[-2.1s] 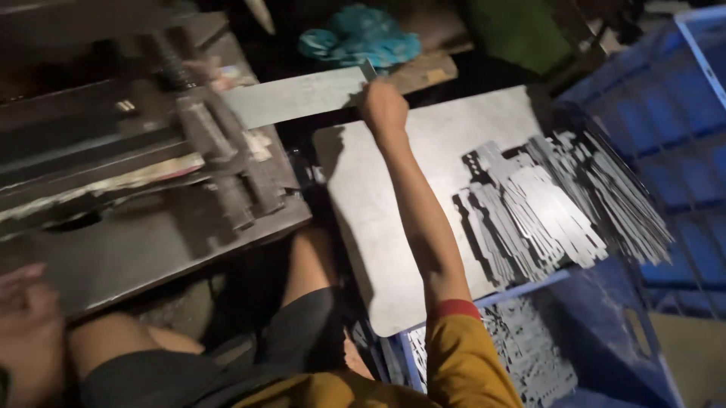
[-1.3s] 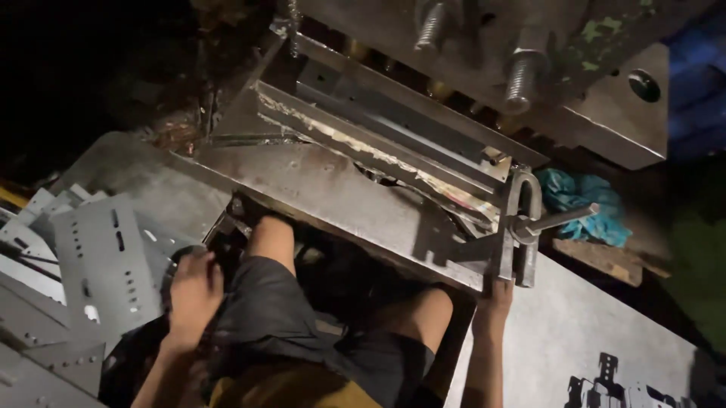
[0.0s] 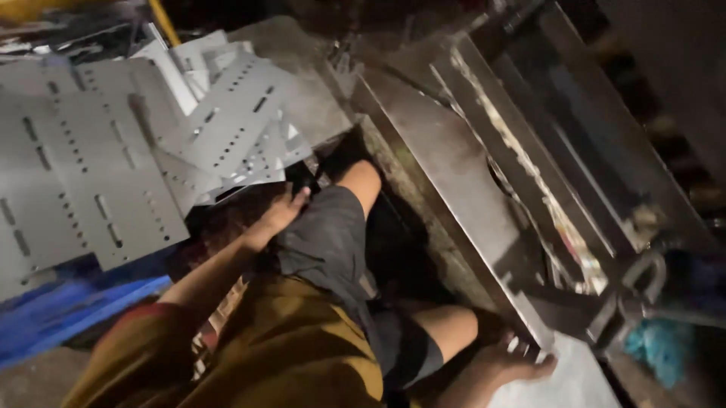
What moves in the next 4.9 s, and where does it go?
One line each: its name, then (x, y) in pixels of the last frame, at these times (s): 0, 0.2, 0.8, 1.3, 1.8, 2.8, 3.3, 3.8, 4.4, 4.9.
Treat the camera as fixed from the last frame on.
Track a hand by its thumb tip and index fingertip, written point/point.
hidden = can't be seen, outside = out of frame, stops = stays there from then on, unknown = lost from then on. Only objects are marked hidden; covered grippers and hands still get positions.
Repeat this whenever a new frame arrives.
stack of perforated metal plates: (153, 153) (153, 153) (114, 166) (189, 151) (203, 166) (208, 172) (234, 183) (237, 190) (258, 219) (267, 215)
left hand: (273, 212)/(265, 205) (285, 223)/(284, 207) (49, 141)/outside (144, 137)/(63, 106) outside (103, 94)/(9, 63) (181, 78)/(143, 63) (186, 114)/(123, 82) (219, 136)/(196, 106) (252, 167)/(219, 110)
right hand: (550, 357)/(547, 336) (451, 318)/(452, 303) (304, 155)/(310, 146) (269, 105)/(276, 85) (287, 104)/(281, 86) (241, 126)/(268, 106) (243, 140)/(273, 117) (250, 149)/(273, 122) (280, 196)/(310, 161) (290, 191)/(292, 182)

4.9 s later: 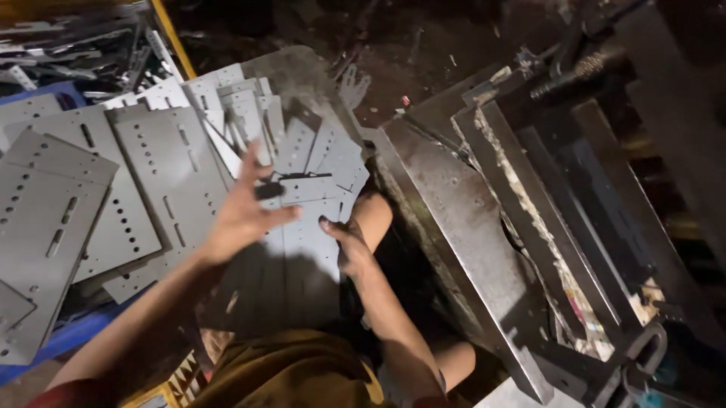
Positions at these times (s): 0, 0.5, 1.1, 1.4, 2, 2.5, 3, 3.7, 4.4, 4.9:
stack of perforated metal plates: (293, 238) (302, 225) (585, 216) (581, 198) (614, 209) (580, 204) (576, 194) (491, 202) (473, 221) (473, 221)
stack of perforated metal plates: hidden hidden hidden hidden hidden hidden hidden hidden (52, 188) (38, 202)
left hand: (293, 210)/(256, 145) (283, 274)/(247, 231) (531, 231)/(586, 134) (547, 211)/(568, 131) (584, 239)/(602, 127) (561, 233)/(573, 136) (549, 243)/(537, 179) (418, 204)/(398, 221) unknown
right hand: (321, 220)/(320, 207) (331, 236)/(358, 184) (548, 233)/(641, 222) (551, 214)/(620, 207) (580, 228)/(640, 211) (529, 214)/(553, 210) (565, 226)/(613, 212) (466, 271)/(511, 212) (360, 254)/(372, 229) (248, 166)/(263, 133)

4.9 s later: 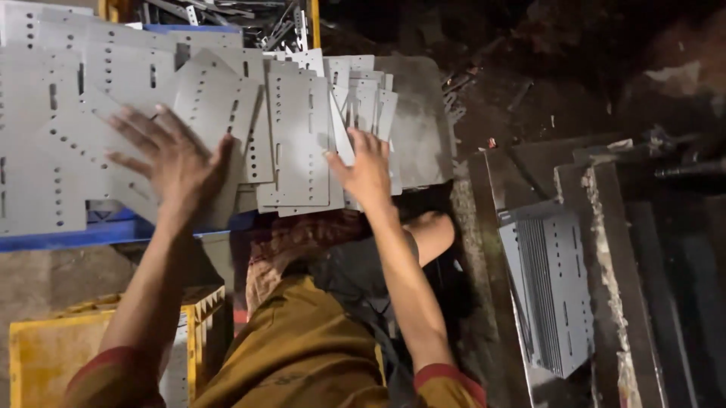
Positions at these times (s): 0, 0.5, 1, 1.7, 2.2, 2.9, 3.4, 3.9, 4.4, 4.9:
stack of perforated metal plates: (170, 130) (181, 141) (135, 148) (180, 130) (200, 108) (34, 129) (46, 127) (56, 125) (573, 358) outside
left hand: (224, 138)/(144, 105) (274, 158)/(222, 111) (45, 117)/outside (224, 153)/(157, 140) (207, 106)/(191, 107) (32, 134)/(17, 131) unknown
right hand: (333, 154)/(356, 129) (322, 152)/(347, 123) (315, 158)/(346, 126) (314, 161)/(363, 104) (324, 136)/(376, 100) (327, 145)/(377, 99) (242, 167)/(255, 132) (264, 172)/(269, 122) (520, 374)/(552, 364) outside

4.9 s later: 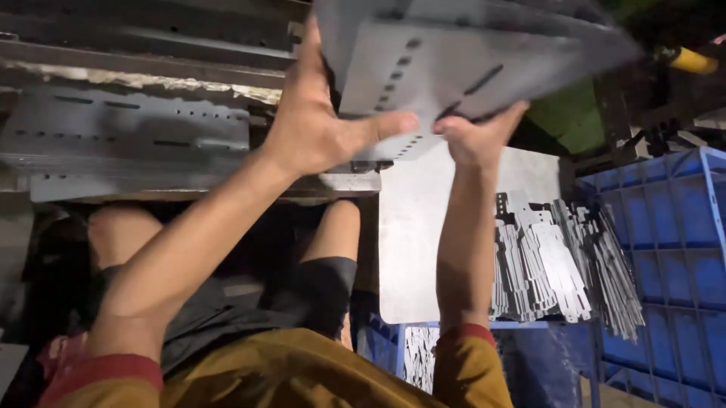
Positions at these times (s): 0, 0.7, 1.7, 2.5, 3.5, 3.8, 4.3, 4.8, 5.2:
stack of perforated metal plates: (454, 68) (378, 11) (66, 159) (95, 149) stops
slotted grey metal plate: hidden hidden (103, 141) (153, 44) (143, 51) (143, 51) (194, 162) (247, 247) (145, 201)
slotted grey metal plate: hidden hidden hidden hidden outside outside (97, 66) (163, 52) (163, 52)
left hand: (411, 134)/(364, 15) (359, 74)/(320, 27) (144, 176)/(141, 139) (144, 53)/(149, 59) (75, 230)/(70, 213) outside/(4, 309) (81, 122)/(99, 113) (229, 142)/(263, 162) (108, 229)/(122, 188)
right hand: (452, 121)/(522, 74) (409, 70)/(432, 33) (223, 200)/(215, 143) (278, 257)/(273, 247) (292, 253)/(286, 248) (247, 149)/(240, 139) (310, 183)/(298, 204) (341, 211)/(323, 217) (237, 69)/(221, 74)

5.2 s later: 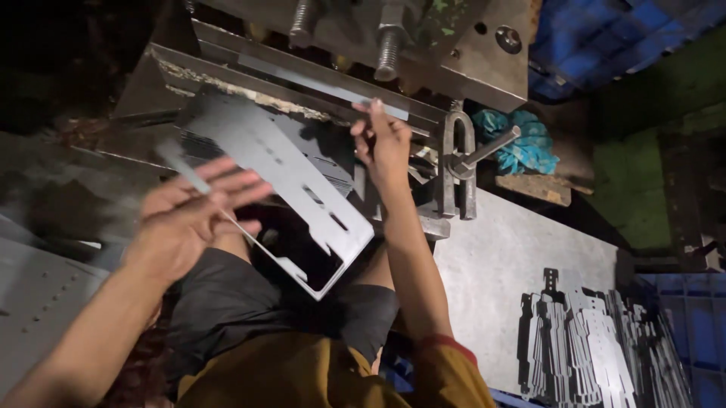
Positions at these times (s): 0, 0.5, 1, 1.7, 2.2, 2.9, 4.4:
slotted grey metal plate: (272, 193) (316, 76) (311, 84) (405, 209) (486, 270) stops
slotted grey metal plate: (324, 85) (330, 238) (329, 250) (322, 69) (470, 273) stops
slotted grey metal plate: hidden hidden hidden hidden (287, 133) (172, 167) (317, 84)
left hand: (234, 203)/(253, 174) (303, 75)/(311, 90) (301, 212)/(329, 199) (303, 68)/(312, 74) (300, 152)/(307, 131) (159, 206)/(168, 200) (283, 161)/(294, 139)
right hand: (371, 111)/(356, 110) (403, 258)/(387, 267) (384, 196)/(376, 204) (445, 261)/(457, 264) (483, 324)/(471, 313) (371, 128)/(363, 117) (376, 247)/(352, 240)

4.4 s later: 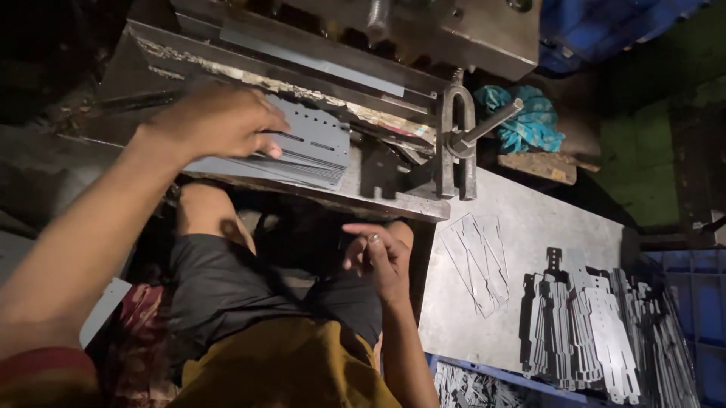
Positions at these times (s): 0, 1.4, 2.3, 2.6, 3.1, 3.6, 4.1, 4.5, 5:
slotted grey metal plate: (312, 63) (336, 236) (219, 155) (201, 133) (317, 33) (313, 58) (364, 182) (509, 260) (486, 263)
slotted grey metal plate: (267, 127) (309, 48) (309, 48) (304, 49) (330, 234) (286, 205) (306, 60) (277, 108) (274, 107)
left hand: (277, 147)/(288, 123) (351, 150)/(359, 164) (186, 192)/(200, 144) (171, 165)/(170, 120) (312, 59)/(321, 81) (251, 214)/(285, 188) (269, 61)/(282, 56) (249, 118)/(271, 120) (257, 157)/(277, 156)
right hand: (375, 236)/(350, 228) (415, 239)/(393, 235) (379, 184)/(368, 181) (369, 97)/(360, 92) (407, 252)/(394, 258) (355, 127)/(345, 128) (426, 246)/(435, 245) (519, 327)/(505, 322) (434, 283)/(425, 277)

